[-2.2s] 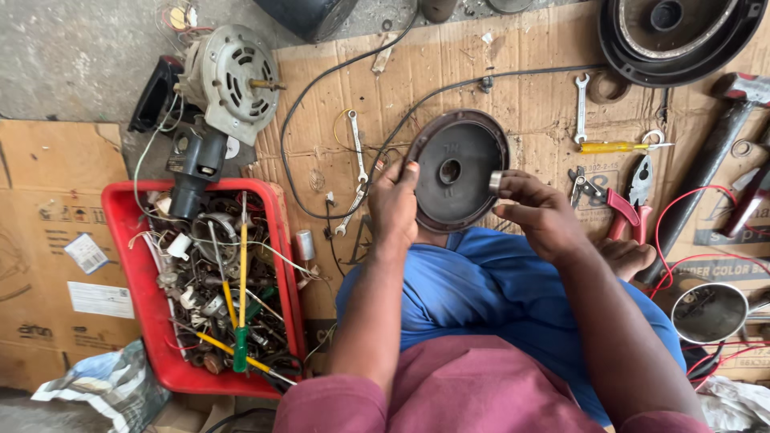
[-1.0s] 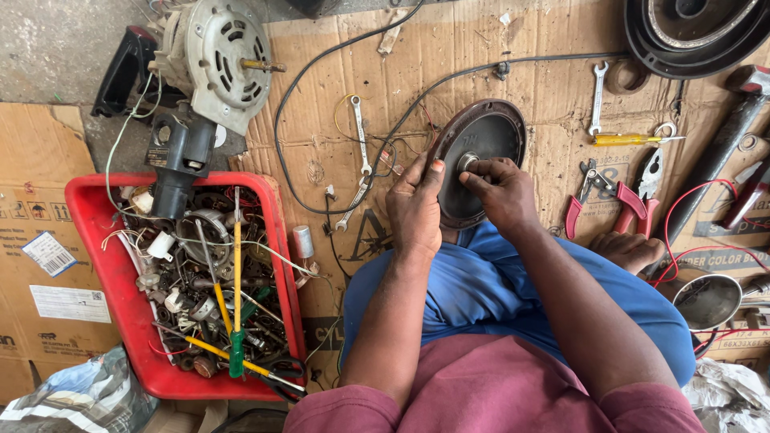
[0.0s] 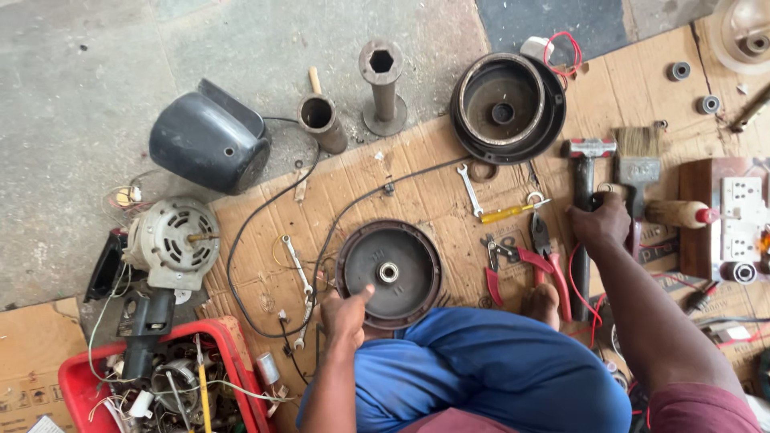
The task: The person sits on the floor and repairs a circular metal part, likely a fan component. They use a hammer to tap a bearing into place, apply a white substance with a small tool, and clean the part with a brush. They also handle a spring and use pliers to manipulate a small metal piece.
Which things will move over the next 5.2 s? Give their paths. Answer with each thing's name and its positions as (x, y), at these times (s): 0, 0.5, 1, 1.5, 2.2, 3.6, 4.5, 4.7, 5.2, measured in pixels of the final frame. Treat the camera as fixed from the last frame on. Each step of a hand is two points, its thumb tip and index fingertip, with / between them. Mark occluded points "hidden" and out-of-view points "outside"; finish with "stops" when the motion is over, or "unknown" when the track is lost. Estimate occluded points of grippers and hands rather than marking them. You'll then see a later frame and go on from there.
dark round fan cover with maroon rim: (389, 273) (379, 258) (339, 47) (372, 37) (376, 30) stops
small steel ball bearing: (389, 272) (379, 258) (335, 56) (371, 44) (372, 41) (364, 44) stops
hammer with dark metal handle: (584, 216) (626, 187) (675, 162) (476, 130) (451, 133) (438, 148) (441, 143) (458, 147) (449, 138)
left hand: (370, 287)/(348, 286) (360, 289)/(344, 265) (297, 101)/(285, 88) (326, 80)/(311, 88) (323, 65)/(310, 84) (320, 67)/(302, 81) stops
right hand: (568, 208)/(596, 201) (624, 184)/(619, 172) (609, 239)/(628, 224) (478, 204)/(502, 121) (444, 183)/(457, 115) (429, 198)/(445, 136) (430, 192)/(447, 127) (444, 197)/(458, 131) (438, 191)/(455, 125)

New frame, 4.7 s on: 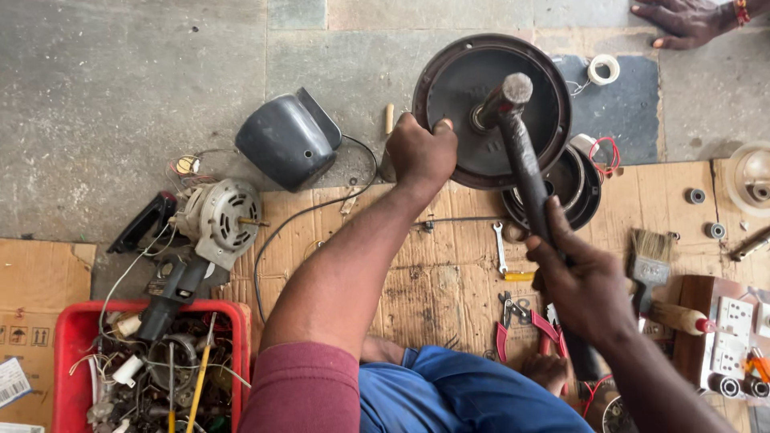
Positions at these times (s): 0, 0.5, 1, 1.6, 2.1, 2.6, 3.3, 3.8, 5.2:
dark round fan cover with maroon rim: (491, 112) (490, 112) (488, 115) (485, 115) (476, 116) (489, 119) (489, 119) (489, 119) outside
small steel ball bearing: (481, 118) (480, 118) (479, 121) (477, 122) (472, 123) (482, 127) (482, 127) (482, 127) outside
hammer with dark metal handle: (541, 214) (537, 206) (534, 213) (529, 217) (567, 259) (496, 365) (515, 394) stops
left hand: (447, 123)/(421, 129) (446, 124)/(424, 130) (444, 126)/(420, 132) (441, 126)/(419, 131) (439, 125)/(414, 132) (402, 293)/(415, 310) (399, 330)/(400, 327) (427, 270)/(430, 269) outside
right hand: (532, 247)/(549, 201) (529, 241)/(549, 196) (529, 242)/(548, 197) (520, 245)/(538, 201) (568, 292)/(560, 267) (506, 417)/(492, 379) (642, 363)/(641, 363) (627, 313)/(638, 316) unknown

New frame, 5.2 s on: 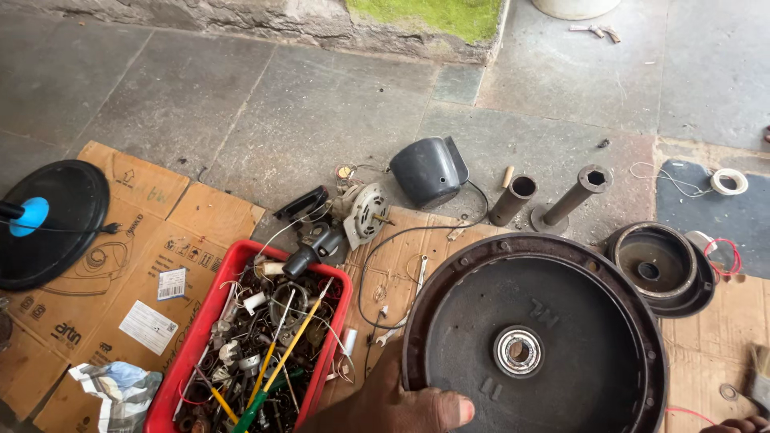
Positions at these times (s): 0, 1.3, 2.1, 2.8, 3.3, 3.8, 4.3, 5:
dark round fan cover with maroon rim: (533, 343) (528, 320) (528, 321) (527, 321) (529, 323) (532, 329) stops
small steel ball bearing: (519, 351) (525, 325) (525, 327) (524, 327) (526, 329) stops
small white glue tube: hidden (553, 344) (542, 344) (541, 343) (559, 343) (540, 331) stops
left hand: (465, 398)/(484, 320) (509, 355)/(514, 346) (512, 358)/(518, 351) (512, 358)/(519, 351) stops

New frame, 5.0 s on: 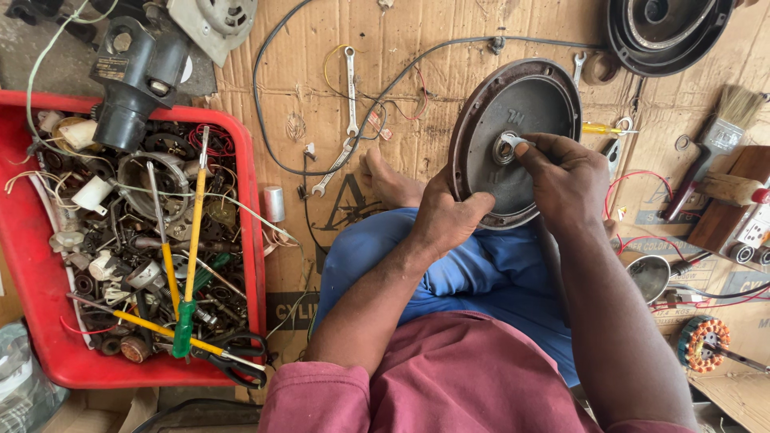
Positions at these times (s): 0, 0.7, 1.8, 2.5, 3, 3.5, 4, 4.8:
dark round fan cover with maroon rim: (514, 144) (515, 142) (535, 137) (546, 128) (549, 132) (542, 132) (543, 122) (545, 116)
small steel ball bearing: (505, 148) (505, 145) (517, 137) (526, 129) (525, 134) (516, 134) (511, 127) (510, 125)
small white glue tube: (516, 142) (589, 136) (677, 163) (693, 170) (712, 182) (757, 214) (692, 182) (672, 182)
left hand: (488, 196)/(494, 170) (486, 193)/(492, 169) (489, 186)/(493, 161) (492, 184)/(496, 164) (494, 187)/(499, 165) (485, 186)/(487, 162) (485, 177)/(481, 152) (483, 178)/(476, 156)
right hand: (519, 148)/(525, 138) (599, 149)/(590, 137) (681, 174)/(673, 166) (696, 184)/(693, 178) (699, 191)/(705, 187) (740, 216)/(744, 217) (681, 186)/(686, 188) (646, 176)/(645, 175)

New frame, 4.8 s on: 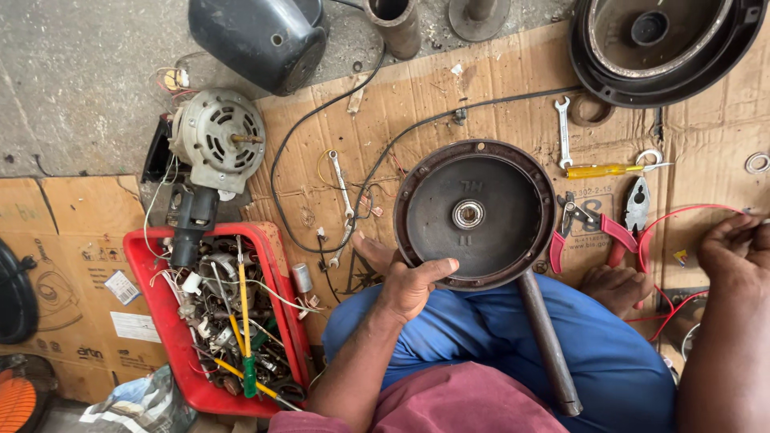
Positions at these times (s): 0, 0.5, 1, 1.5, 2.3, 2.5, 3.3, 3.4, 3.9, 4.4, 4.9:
dark round fan cover with maroon rim: (474, 214) (474, 226) (470, 242) (467, 248) (506, 241) (667, 176) outside stops
small steel ball bearing: (468, 214) (470, 220) (469, 234) (466, 238) (499, 232) (650, 175) outside stops
small white glue tube: (769, 232) (740, 235) stops
metal rotor ring: (656, 19) (656, 19) (656, 19) (656, 19) (656, 19) (656, 19) (632, 42) (624, 48) outside outside outside
black round fan cover with dusty interior: (662, 30) (662, 30) (662, 30) (662, 30) (662, 30) (662, 30) (662, 30) (662, 30) (662, 30) (643, 52) (500, 148)
left hand: (451, 264)/(453, 239) (452, 275)/(457, 245) (448, 290)/(453, 255) (444, 297)/(451, 257) (455, 306)/(466, 258) (453, 290)/(453, 234) (460, 274)/(459, 243) (456, 273)/(455, 244) (456, 274)/(454, 244) (454, 270)/(453, 239) (408, 256)/(421, 219)
right hand: (768, 215)/(765, 214) (693, 227)/(678, 230) (664, 266)/(654, 270) (635, 275)/(641, 277) (565, 275)/(553, 246) (690, 239)/(688, 215) (565, 75)/(590, 63) (562, 81)/(573, 74) outside (567, 118)/(582, 103) (519, 171)/(517, 156)

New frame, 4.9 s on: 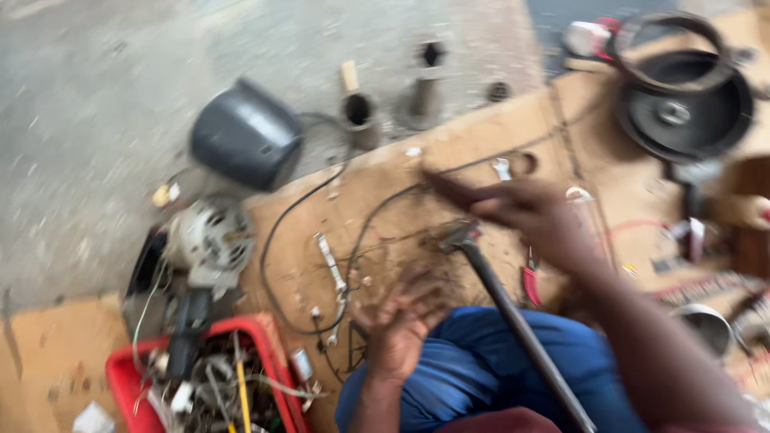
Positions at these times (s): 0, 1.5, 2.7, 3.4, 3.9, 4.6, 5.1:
black round fan cover with dusty interior: (467, 196) (410, 251) (396, 226) (395, 226) (403, 224) (404, 233) (403, 230)
paintbrush with red handle: (694, 186) (694, 186) (431, 209) (424, 223) (428, 237) (443, 226) (427, 253)
left hand: (411, 301)/(417, 265) (395, 239)/(365, 218) (346, 181)/(359, 191) (361, 170)/(359, 178) (376, 171)/(376, 174) (378, 174)/(377, 177) (385, 175)/(379, 175)
right hand: (489, 210)/(485, 198) (733, 245)/(746, 239) (436, 188)/(437, 191) (410, 242)/(389, 211) (412, 230)/(408, 199) (420, 229)/(416, 196) (424, 243)/(414, 212)

